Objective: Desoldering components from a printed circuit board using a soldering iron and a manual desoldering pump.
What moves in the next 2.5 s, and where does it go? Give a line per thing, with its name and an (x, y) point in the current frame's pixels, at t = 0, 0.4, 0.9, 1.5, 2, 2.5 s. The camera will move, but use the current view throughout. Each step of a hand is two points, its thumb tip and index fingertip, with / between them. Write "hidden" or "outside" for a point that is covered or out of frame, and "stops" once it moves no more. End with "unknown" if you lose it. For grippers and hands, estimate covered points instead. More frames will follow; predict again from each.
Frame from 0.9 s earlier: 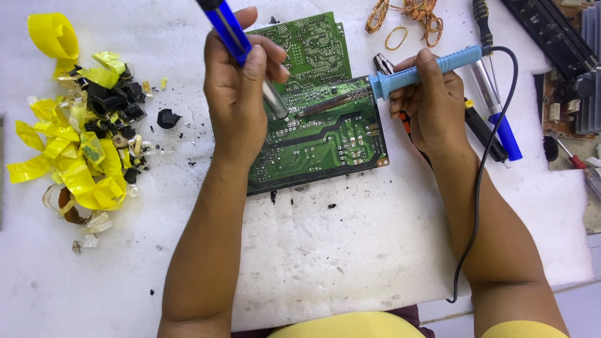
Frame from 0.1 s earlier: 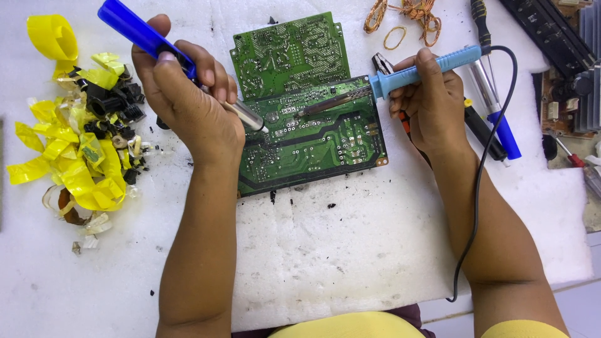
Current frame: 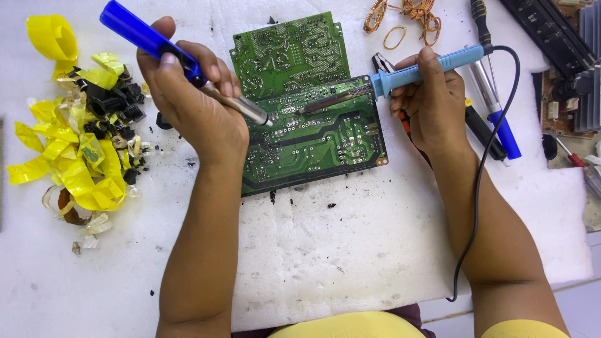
blue and silver desoldering pump: (190, 69) (221, 66) (254, 60) (208, 78) (197, 66) (224, 65)
left hand: (175, 58)/(175, 26) (211, 61)/(215, 32) (267, 58)/(256, 21) (139, 69)/(226, 92) (187, 50)/(200, 41) (212, 56)/(231, 41)

